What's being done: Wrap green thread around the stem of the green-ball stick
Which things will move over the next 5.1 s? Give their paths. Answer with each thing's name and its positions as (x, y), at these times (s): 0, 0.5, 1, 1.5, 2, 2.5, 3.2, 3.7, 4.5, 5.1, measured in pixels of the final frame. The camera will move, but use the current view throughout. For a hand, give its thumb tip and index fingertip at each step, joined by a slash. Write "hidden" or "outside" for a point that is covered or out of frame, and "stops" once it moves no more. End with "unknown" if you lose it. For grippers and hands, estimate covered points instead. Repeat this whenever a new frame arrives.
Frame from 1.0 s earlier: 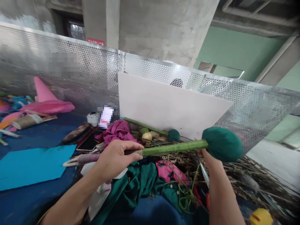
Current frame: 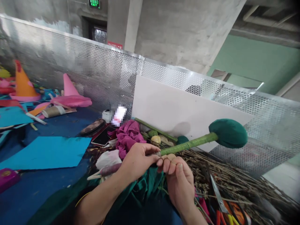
stick with green fabric ball and loop end: (164, 153) (165, 154) (163, 160) (165, 165) (169, 166) (170, 168) (155, 149) (164, 152) (165, 153) (161, 156)
green thread: (164, 161) (166, 186) (174, 194) (178, 195) (184, 199) (185, 199) (199, 195) (198, 194) (196, 193) (166, 157)
left hand: (160, 158)/(163, 152) (161, 161)/(163, 153) (160, 163)/(164, 158) (159, 166)/(163, 166) (163, 166)/(166, 167) (167, 169)/(172, 168) (146, 151)/(153, 147) (155, 160)/(159, 151) (158, 161)/(161, 152) (156, 161)/(161, 157)
right hand: (179, 163)/(171, 177) (171, 169)/(167, 184) (174, 160)/(167, 165) (173, 157)/(167, 163) (176, 154)/(171, 163) (173, 154)/(170, 164) (233, 153)/(229, 155) unknown

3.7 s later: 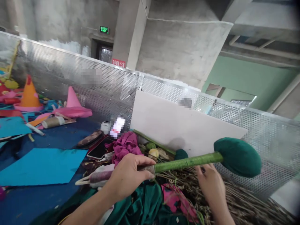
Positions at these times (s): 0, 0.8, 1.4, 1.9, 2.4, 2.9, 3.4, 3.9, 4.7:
stick with green fabric ball and loop end: (162, 167) (162, 168) (158, 171) (162, 182) (167, 184) (169, 183) (154, 167) (162, 169) (161, 165)
green thread: (198, 219) (195, 216) (163, 174) (175, 207) (188, 224) (192, 224) outside outside (195, 223)
left hand: (152, 176)/(156, 166) (156, 177)/(159, 168) (153, 177)/(158, 172) (158, 182)/(160, 186) (159, 183)/(163, 187) (162, 183)/(168, 183) (147, 168)/(153, 164) (151, 175)/(156, 166) (154, 175)/(158, 166)

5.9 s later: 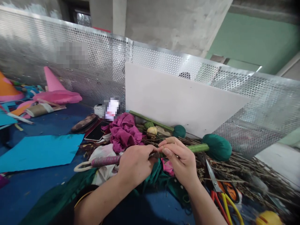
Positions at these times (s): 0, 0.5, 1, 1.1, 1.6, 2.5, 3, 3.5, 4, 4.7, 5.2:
stick with green fabric ball and loop end: (157, 154) (158, 156) (161, 159) (161, 158) (149, 144) (155, 139) (159, 143) (156, 146) (157, 155) (163, 154) (143, 140)
green thread: (162, 164) (166, 176) (173, 180) (172, 178) (191, 184) (168, 191) (152, 168) (156, 172) (172, 185) (180, 181) (181, 170)
left hand: (154, 156)/(155, 156) (155, 156)/(154, 159) (159, 159)/(165, 157) (158, 157)/(163, 157) (141, 145)/(147, 141) (148, 148)/(151, 138) (153, 151)/(154, 143) (150, 152)/(154, 147) (154, 155)/(154, 157) (157, 155)/(162, 154) (136, 143)/(142, 139)
right hand: (163, 149)/(157, 153) (164, 146)/(158, 149) (163, 144)/(159, 151) (164, 143)/(161, 152) (228, 136)/(226, 144) (153, 153)/(152, 162) (166, 158)/(162, 173) (163, 157)/(156, 167) (165, 146)/(159, 150) (165, 143)/(161, 150) (216, 138)/(212, 140)

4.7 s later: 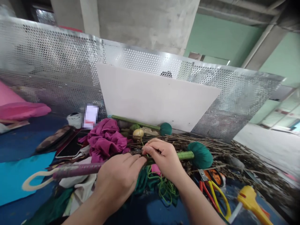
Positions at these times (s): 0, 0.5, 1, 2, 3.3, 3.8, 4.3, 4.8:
stick with green fabric ball and loop end: (146, 161) (125, 150) (134, 151) (141, 150) (148, 166) (131, 151) (136, 151) (136, 148)
green thread: (165, 187) (168, 173) (160, 171) (139, 164) (172, 196) (172, 186) (175, 180) (171, 179)
left hand: (138, 164)/(146, 161) (115, 155)/(123, 148) (126, 162)/(131, 152) (134, 161)/(138, 152) (142, 168)/(149, 166) (123, 155)/(129, 149) (125, 161)/(130, 153) (128, 159)/(133, 149)
right hand: (147, 148)/(144, 157) (196, 134)/(193, 136) unknown

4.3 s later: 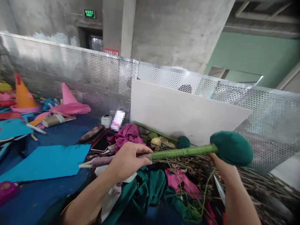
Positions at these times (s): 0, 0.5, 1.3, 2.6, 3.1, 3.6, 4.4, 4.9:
stick with green fabric ball and loop end: (159, 155) (160, 153) (165, 157) (168, 169) (156, 155) (162, 157) (158, 150) (163, 155)
green thread: (193, 197) (194, 191) (194, 196) (192, 207) (193, 203) (197, 194) stops
left hand: (150, 162)/(154, 156) (153, 161)/(157, 153) (157, 165)/(161, 158) (165, 170)/(170, 170) (150, 156)/(155, 152) (149, 161)/(154, 155) (152, 159)/(157, 151) (155, 162)/(159, 157)
right hand: (203, 148)/(206, 156) (153, 167)/(151, 173) (163, 180)/(162, 194) (169, 154)/(167, 165) (220, 151)/(215, 160) (208, 149)/(207, 152) (170, 169)/(163, 181) (167, 176)/(163, 191)

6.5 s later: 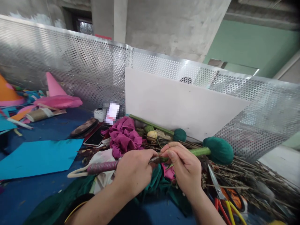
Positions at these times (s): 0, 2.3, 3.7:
stick with green fabric ball and loop end: (157, 160) (159, 150) (159, 150)
green thread: (171, 178) (190, 178) (192, 190)
left hand: (154, 160)/(158, 159) (145, 155)/(150, 148) (151, 157)/(155, 151)
right hand: (170, 151)/(163, 159) (210, 136)/(207, 145) (167, 162)/(161, 177)

